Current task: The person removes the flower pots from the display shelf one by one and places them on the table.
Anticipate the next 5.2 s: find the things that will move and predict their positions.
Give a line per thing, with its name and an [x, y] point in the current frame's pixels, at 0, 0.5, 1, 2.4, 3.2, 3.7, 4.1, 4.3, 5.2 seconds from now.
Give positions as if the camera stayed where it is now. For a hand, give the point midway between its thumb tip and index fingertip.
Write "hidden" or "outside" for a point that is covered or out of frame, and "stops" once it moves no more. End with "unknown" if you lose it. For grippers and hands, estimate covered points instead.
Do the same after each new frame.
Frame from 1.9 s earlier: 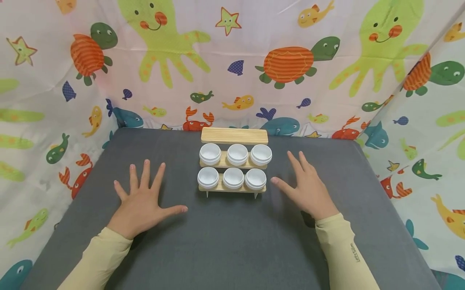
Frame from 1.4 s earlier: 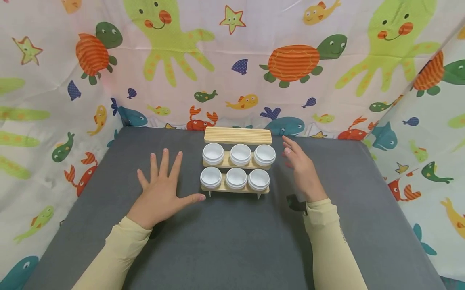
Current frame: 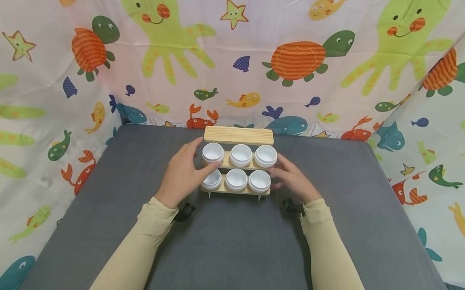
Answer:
small white flower pot: [213, 154] [213, 154] [213, 153] [206, 155] [153, 160] [137, 163] [131, 164] [129, 165] [125, 169]
left hand: [213, 150] [215, 152] [216, 152] [211, 155] [159, 161] [143, 162] [137, 163] [135, 164] [131, 168]

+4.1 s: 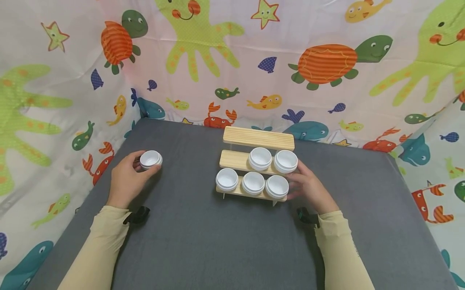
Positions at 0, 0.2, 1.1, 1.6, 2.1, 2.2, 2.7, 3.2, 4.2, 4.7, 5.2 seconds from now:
small white flower pot: [151, 160] [149, 161] [145, 165] [142, 166] stops
left hand: [155, 159] [153, 160] [149, 163] [147, 164] [146, 162] [146, 162] [144, 155] [193, 149] [263, 160] stops

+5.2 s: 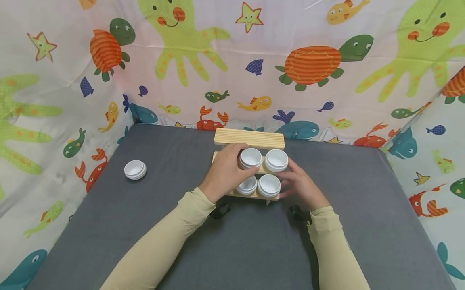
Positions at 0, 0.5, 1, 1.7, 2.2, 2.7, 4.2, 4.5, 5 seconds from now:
small white flower pot: [251, 159] [242, 162] [229, 159] [202, 155] [179, 152] [164, 150] [153, 156] [154, 158] [154, 159]
left hand: [254, 158] [247, 162] [234, 159] [206, 155] [183, 152] [168, 149] [160, 154] [161, 155] [161, 158]

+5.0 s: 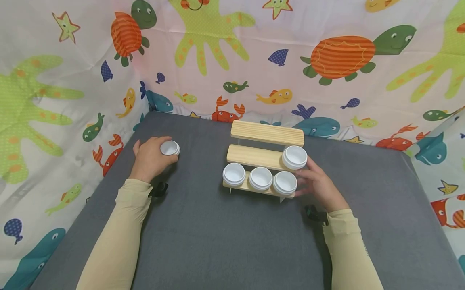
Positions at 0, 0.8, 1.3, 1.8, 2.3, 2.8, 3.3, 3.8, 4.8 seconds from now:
left hand: [177, 148] [177, 150] [178, 151] [178, 151] [180, 146] [227, 148] [285, 160] [298, 158] [296, 158]

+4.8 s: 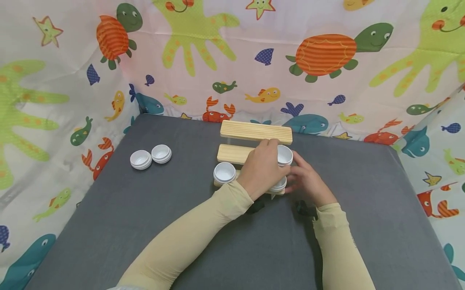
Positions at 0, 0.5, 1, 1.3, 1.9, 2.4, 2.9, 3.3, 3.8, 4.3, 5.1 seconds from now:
small white flower pot: [283, 156] [263, 153] [225, 149] [205, 146] [186, 144] [183, 145] [181, 146] [180, 148] stops
left hand: [284, 155] [265, 153] [230, 148] [211, 145] [190, 142] [188, 143] [186, 145] [185, 147] stops

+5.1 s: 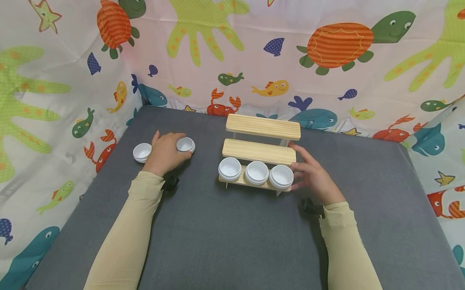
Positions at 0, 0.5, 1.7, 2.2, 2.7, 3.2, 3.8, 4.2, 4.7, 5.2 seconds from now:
small white flower pot: [230, 169] [230, 169] [230, 169] [229, 169] [226, 169] [206, 169] [167, 169] [146, 171] [136, 174] [135, 175]
left hand: [191, 144] [191, 143] [234, 167] [234, 166] [231, 167] [210, 167] [173, 167] [153, 169] [143, 172] [141, 173]

